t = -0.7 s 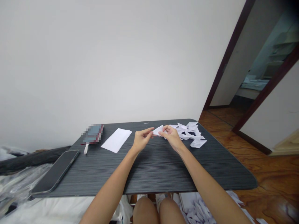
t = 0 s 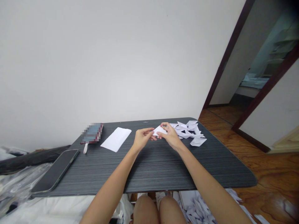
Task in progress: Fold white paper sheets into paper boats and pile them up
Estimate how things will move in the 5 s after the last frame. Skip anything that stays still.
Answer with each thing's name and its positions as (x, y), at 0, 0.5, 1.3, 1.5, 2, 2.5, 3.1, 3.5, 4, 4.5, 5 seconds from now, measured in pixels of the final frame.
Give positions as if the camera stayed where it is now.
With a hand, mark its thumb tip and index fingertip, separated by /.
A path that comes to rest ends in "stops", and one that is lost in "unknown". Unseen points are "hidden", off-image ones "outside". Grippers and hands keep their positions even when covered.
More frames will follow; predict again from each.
folded white paper: (159, 131) (157, 131) (157, 128) (156, 127) (151, 144) (153, 143) (152, 141) stops
left hand: (155, 131)/(155, 129) (154, 132)/(153, 126) (153, 132)/(155, 134) (151, 131)/(152, 128) (143, 141)/(149, 145) (154, 148)/(155, 145) (153, 146)/(155, 143) (151, 144)/(155, 141) (150, 144)/(154, 144) (151, 143)/(153, 143) (148, 143)/(150, 145)
right hand: (158, 133)/(161, 126) (160, 133)/(159, 126) (158, 132)/(164, 117) (160, 131)/(164, 119) (160, 145)/(153, 145) (154, 148)/(151, 144) unknown

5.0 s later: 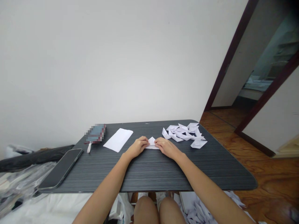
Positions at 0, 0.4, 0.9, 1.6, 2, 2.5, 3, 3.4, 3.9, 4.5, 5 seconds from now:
left hand: (149, 144)/(151, 146) (147, 142)/(146, 143) (145, 142)/(145, 143) (151, 148)/(152, 145) (146, 147)/(145, 148) (151, 143)/(148, 139) (148, 143)/(149, 144) (148, 142)/(149, 138) (150, 144)/(155, 146) (146, 142)/(145, 144) (145, 137)/(140, 133)
right hand: (157, 145)/(154, 146) (157, 142)/(157, 144) (159, 141)/(159, 144) (158, 148)/(154, 144) (163, 149)/(161, 149) (154, 143)/(155, 139) (157, 142)/(157, 144) (157, 141)/(155, 140) (157, 144)/(152, 144) (154, 143)/(156, 142) (150, 146)/(150, 146)

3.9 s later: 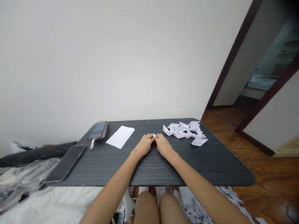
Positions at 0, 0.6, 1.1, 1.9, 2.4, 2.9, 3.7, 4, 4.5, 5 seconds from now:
left hand: (152, 141)/(156, 143) (147, 139)/(146, 141) (146, 134)/(142, 131) (147, 131)/(146, 128) (148, 132)/(151, 133) (147, 135)/(148, 134) (149, 136)/(150, 135) (147, 134)/(148, 132) (147, 133)/(148, 134) (146, 140)/(147, 143)
right hand: (159, 141)/(154, 141) (156, 140)/(158, 139) (152, 143)/(151, 143) (157, 133)/(156, 132) (158, 134)/(154, 133) (162, 133)/(160, 125) (160, 134)/(159, 134) (163, 132)/(161, 131) (160, 132)/(161, 134) (160, 138)/(160, 140)

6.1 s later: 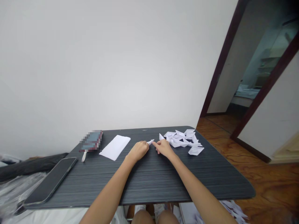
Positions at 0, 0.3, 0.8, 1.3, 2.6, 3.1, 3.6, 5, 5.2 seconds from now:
folded white paper: (150, 142) (149, 140) (151, 142) (153, 144) (151, 144) (151, 145) (149, 147) (150, 150) (149, 150)
left hand: (149, 146)/(147, 148) (149, 144)/(147, 147) (147, 142)/(149, 140) (149, 143)/(151, 140) (150, 142)/(150, 142) (152, 144)/(151, 143) (148, 141)/(149, 145) (151, 154)/(156, 150) (150, 151)/(154, 148)
right hand: (153, 141)/(156, 150) (148, 141)/(150, 148) (154, 143)/(151, 138) (155, 140)/(152, 138) (156, 141)/(152, 140) (154, 141)/(155, 145) (148, 150)/(149, 150) (155, 150)/(152, 151) (153, 151)/(151, 151)

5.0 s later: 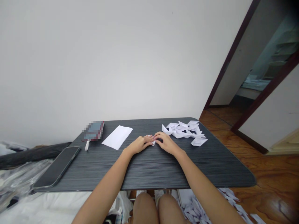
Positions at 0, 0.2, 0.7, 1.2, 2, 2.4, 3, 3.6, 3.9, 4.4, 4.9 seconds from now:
folded white paper: (152, 140) (151, 141) (152, 140) (152, 140) (152, 141) (151, 140) (150, 138) (151, 133) (152, 136) stops
left hand: (153, 144)/(158, 140) (152, 141)/(156, 139) (148, 140)/(150, 141) (148, 139)/(149, 139) (148, 138)/(148, 139) (146, 138)/(147, 138) (145, 135)/(147, 137) (150, 134)/(151, 134) (149, 137)/(150, 138) (147, 139)/(149, 140) (147, 138)/(149, 136)
right hand: (157, 141)/(154, 141) (155, 141)/(153, 141) (157, 139)/(155, 141) (156, 138)/(155, 140) (155, 137)/(155, 139) (153, 137)/(155, 137) (155, 136)/(155, 134) (153, 133)/(152, 135) (156, 136)/(154, 138) (155, 139)/(153, 141) (155, 137)/(153, 139)

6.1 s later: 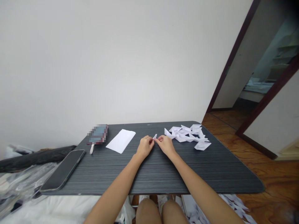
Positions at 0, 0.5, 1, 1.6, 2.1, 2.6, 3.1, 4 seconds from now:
left hand: (154, 141)/(154, 143) (154, 140)/(154, 139) (152, 138)/(153, 136) (154, 138)/(151, 136) (158, 142)/(156, 145) (158, 141)/(158, 147) (156, 141)/(157, 140) (149, 138)/(154, 138)
right hand: (155, 139)/(157, 141) (156, 139)/(156, 142) (157, 137)/(155, 136) (157, 137)/(155, 136) (156, 138)/(156, 137) (157, 137)/(156, 139) stops

